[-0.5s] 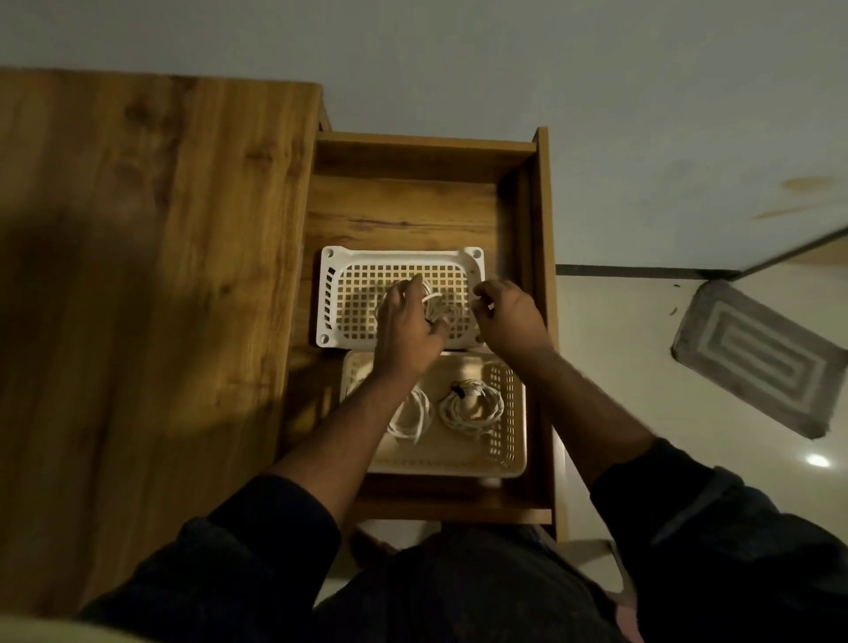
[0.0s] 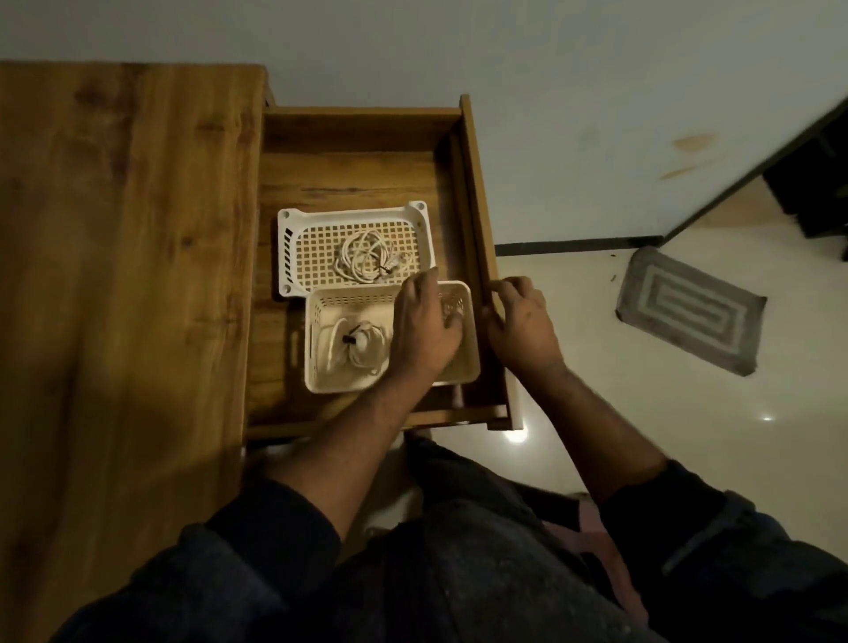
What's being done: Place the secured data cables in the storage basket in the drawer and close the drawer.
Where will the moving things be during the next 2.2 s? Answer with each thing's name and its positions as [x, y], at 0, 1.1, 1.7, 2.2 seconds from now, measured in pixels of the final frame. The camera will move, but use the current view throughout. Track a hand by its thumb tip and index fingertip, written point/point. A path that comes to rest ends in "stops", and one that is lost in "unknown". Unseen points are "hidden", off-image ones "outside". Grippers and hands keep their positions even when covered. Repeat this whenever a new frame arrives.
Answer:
wooden drawer: [378, 272] [337, 273] [284, 239] hidden
left hand: [456, 315]/[437, 273] [436, 371]/[331, 323] [320, 379]/[221, 364] [228, 376]/[231, 377]
right hand: [486, 307]/[491, 284] [436, 339]/[416, 315] [344, 332]/[305, 309] [284, 338]/[248, 306]

